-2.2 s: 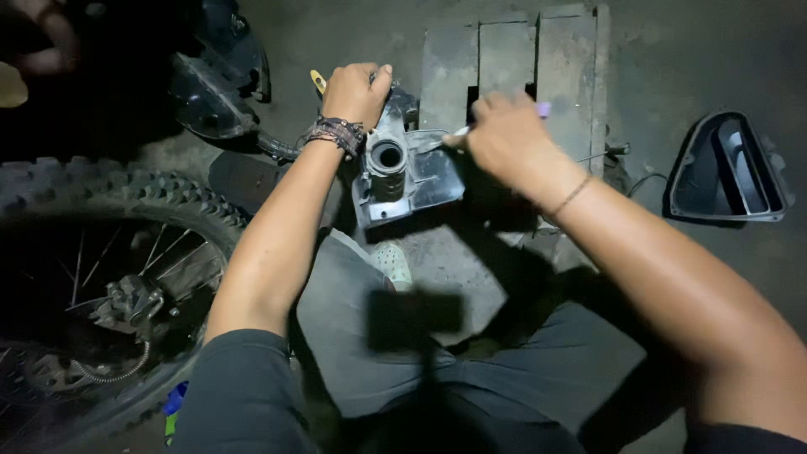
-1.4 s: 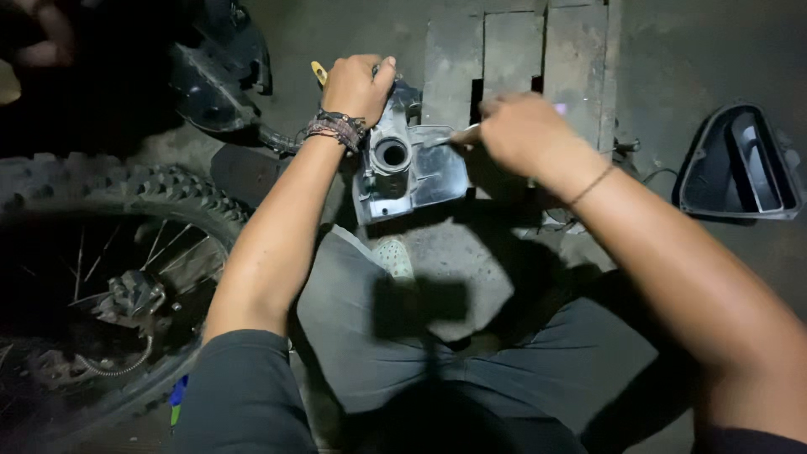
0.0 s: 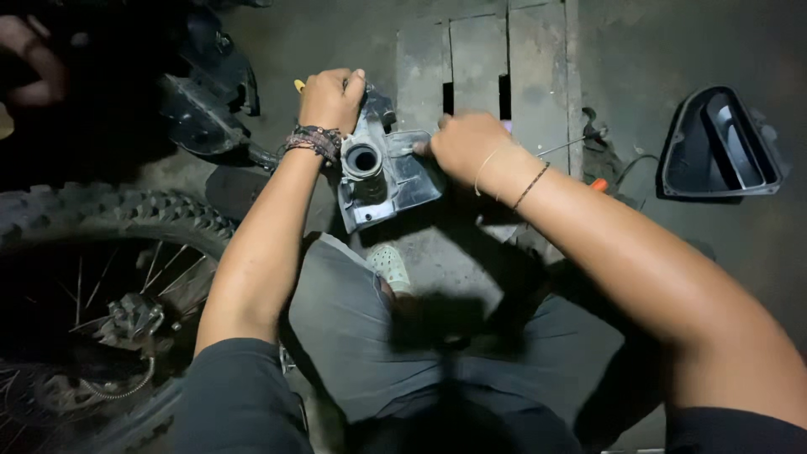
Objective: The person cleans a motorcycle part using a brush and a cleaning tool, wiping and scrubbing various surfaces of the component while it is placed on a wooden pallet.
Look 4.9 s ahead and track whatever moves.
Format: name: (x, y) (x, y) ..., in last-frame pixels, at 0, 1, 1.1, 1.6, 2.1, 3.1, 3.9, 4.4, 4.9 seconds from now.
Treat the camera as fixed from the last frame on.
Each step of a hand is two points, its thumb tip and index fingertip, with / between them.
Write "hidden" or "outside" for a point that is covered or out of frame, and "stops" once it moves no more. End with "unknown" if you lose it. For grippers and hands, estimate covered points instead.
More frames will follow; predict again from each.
purple toothbrush: (462, 137) (449, 147) (452, 165) (460, 139) (461, 162) (463, 149) (470, 167) (487, 121) (487, 124)
left hand: (360, 71)/(337, 101) (356, 73)/(336, 99) (357, 73)/(336, 102) (363, 71)/(342, 101) (364, 69)/(341, 101) (371, 75)/(346, 105) (364, 94)/(341, 117) (371, 105)/(345, 127) (373, 104)/(348, 126)
right hand: (451, 145)/(413, 148) (442, 152)/(440, 162) (467, 185)/(423, 178) (444, 145)/(410, 148) (450, 178)/(453, 182) (448, 158)/(457, 164) (480, 176)/(437, 177) (510, 139)/(469, 114) (523, 144)/(506, 139)

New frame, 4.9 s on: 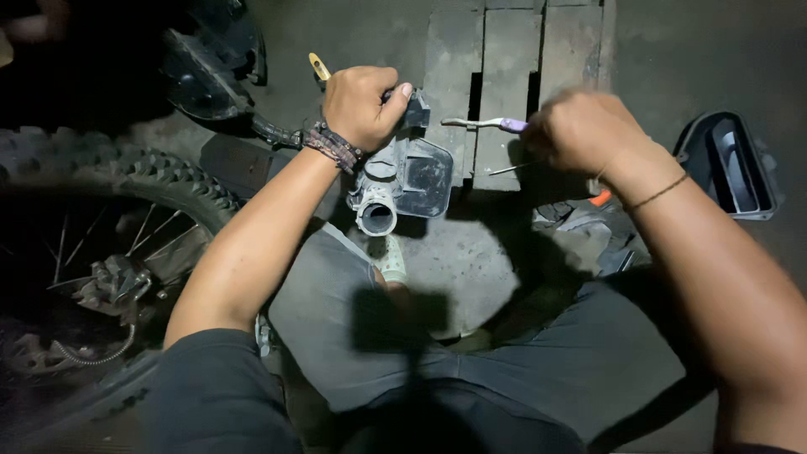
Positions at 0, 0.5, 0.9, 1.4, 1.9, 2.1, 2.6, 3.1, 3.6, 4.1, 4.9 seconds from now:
grey-black plastic air box housing: (401, 168) (402, 173) (398, 173) (416, 164) stops
metal T-handle tool: (523, 165) (541, 159) (568, 131) (530, 189) (510, 175) (509, 173) (509, 181) (504, 187) (514, 179) (508, 176) (503, 180)
right hand: (547, 145)/(530, 139) (534, 148)/(542, 151) (566, 120)/(559, 123) (506, 195)/(494, 183) (475, 173)/(467, 164) (477, 181)/(464, 172) (473, 190)/(462, 176) (474, 198)/(456, 191) (478, 186)/(473, 186) (469, 188)/(470, 195) (459, 187)/(461, 191)

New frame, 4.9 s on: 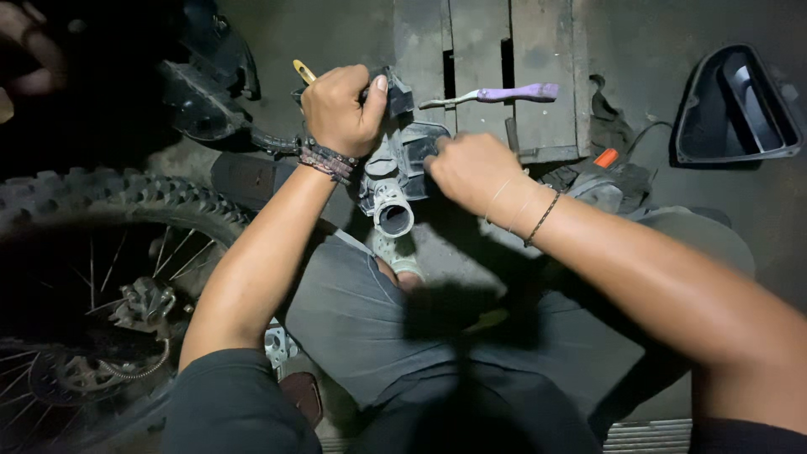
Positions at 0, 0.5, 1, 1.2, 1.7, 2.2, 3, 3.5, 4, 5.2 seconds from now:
grey-black plastic air box housing: (396, 156) (397, 157) (395, 154) (394, 153) (388, 153) (391, 159) (361, 49) (349, 57) (382, 117) (404, 145)
metal T-handle tool: (474, 154) (472, 156) (475, 145) (479, 138) (466, 151) (463, 154) (590, 87) (586, 99) (588, 102) (524, 121)
left hand: (379, 77)/(356, 103) (379, 77)/(356, 103) (378, 74)/(355, 103) (378, 74)/(356, 99) (365, 66)/(344, 100) (373, 69)/(349, 103) (478, 21)/(468, 24) (471, 34)/(462, 35) outside/(393, 38) (386, 57)/(358, 90)
right hand: (443, 169)/(447, 172) (443, 170)/(447, 176) (446, 159)/(439, 154) (446, 155)/(441, 148) (443, 160)/(421, 159) (444, 170)/(437, 176) (539, 94)/(514, 81) (539, 101)/(513, 90) (544, 104)/(511, 94) (495, 133)/(462, 124)

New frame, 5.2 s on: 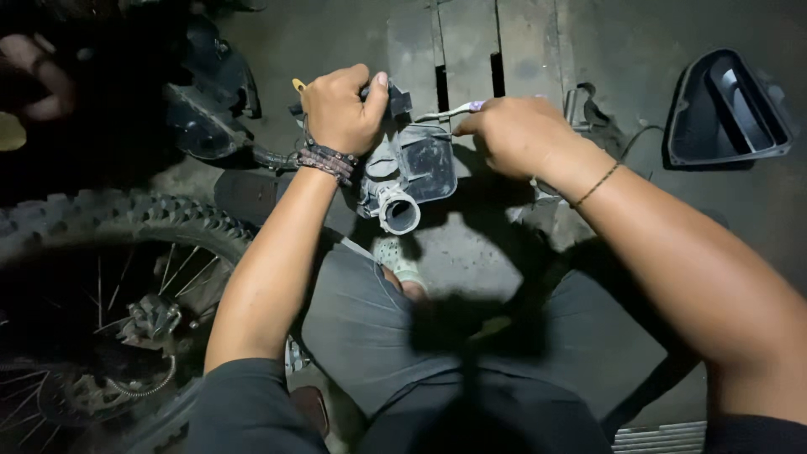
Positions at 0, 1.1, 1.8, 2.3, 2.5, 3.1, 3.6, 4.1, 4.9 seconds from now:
metal T-handle tool: (517, 130) (503, 131) (498, 131) (482, 134) (483, 126) (470, 123) (471, 125) (470, 127) (487, 125)
left hand: (381, 75)/(355, 107) (388, 96)/(366, 117) (396, 96)/(371, 119) (395, 99)/(370, 119) stops
right hand: (489, 143)/(456, 135) (482, 149)/(448, 147) (469, 141)/(464, 148) (451, 144)/(453, 153) (452, 143)/(456, 150) (444, 133)/(451, 139) (450, 146)/(456, 151) (444, 145)/(448, 150) (463, 136)/(474, 148)

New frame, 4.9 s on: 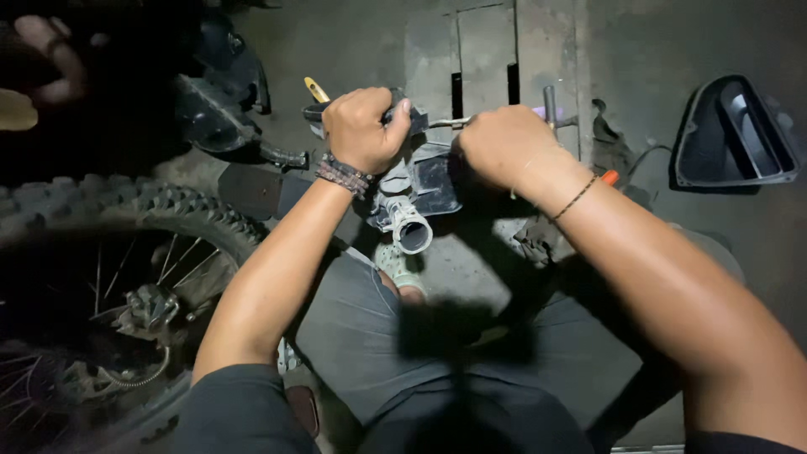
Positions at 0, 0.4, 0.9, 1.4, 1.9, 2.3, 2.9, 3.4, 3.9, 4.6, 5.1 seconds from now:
grey-black plastic air box housing: (406, 172) (405, 169) (404, 171) (404, 170) (405, 171) (397, 171) (392, 165) (391, 163) (394, 169) stops
metal T-handle tool: (502, 134) (490, 150) (485, 147) (482, 150) (486, 151) (477, 150) (463, 142) (464, 140) (480, 146) (492, 148) (485, 163)
left hand: (409, 106)/(381, 124) (410, 101)/(383, 124) (406, 100)/(380, 124) (406, 101)/(380, 121) (408, 103)/(382, 125) (391, 91)/(365, 116) (382, 77)/(351, 106) (376, 77)/(349, 103) (383, 86)/(357, 112) stops
right hand: (477, 144)/(487, 156) (461, 156)/(469, 165) (461, 157)/(466, 160) (456, 159)/(465, 165) (459, 158)/(465, 164) (454, 161)/(445, 162) (436, 149)/(435, 154) (439, 149)/(441, 157) (464, 157)/(462, 166) (475, 162)/(476, 162) (488, 157)/(490, 168)

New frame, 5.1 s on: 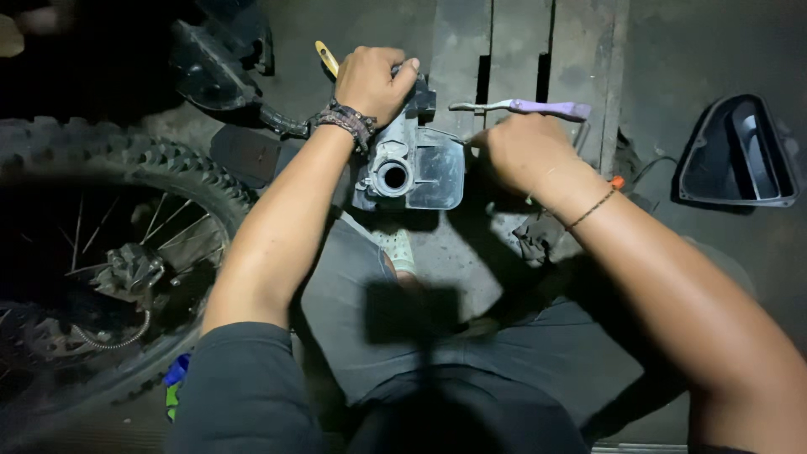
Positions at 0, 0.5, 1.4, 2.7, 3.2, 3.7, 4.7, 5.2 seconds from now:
grey-black plastic air box housing: (409, 153) (411, 152) (408, 155) (407, 153) (409, 152) (369, 102) (341, 1) outside
purple toothbrush: (521, 106) (521, 106) (521, 106) (521, 106) (521, 106) (517, 67) (511, 83) hidden
metal T-handle tool: (504, 154) (507, 170) (499, 160) (554, 85) (521, 79) (538, 70) (511, 114) (509, 120)
left hand: (413, 62)/(381, 83) (421, 60)/(386, 83) (414, 61)/(381, 86) (413, 61)/(381, 85) (419, 64)/(395, 90) (449, 63)/(420, 63) (473, 4)/(459, 5) (475, 8)/(463, 8)
right hand: (509, 148)/(509, 160) (509, 180)/(462, 146) (493, 155)/(446, 141) (547, 99)/(522, 53) (519, 115)/(502, 80) (517, 81)/(520, 69) (487, 121)/(476, 109) (493, 125)/(477, 116)

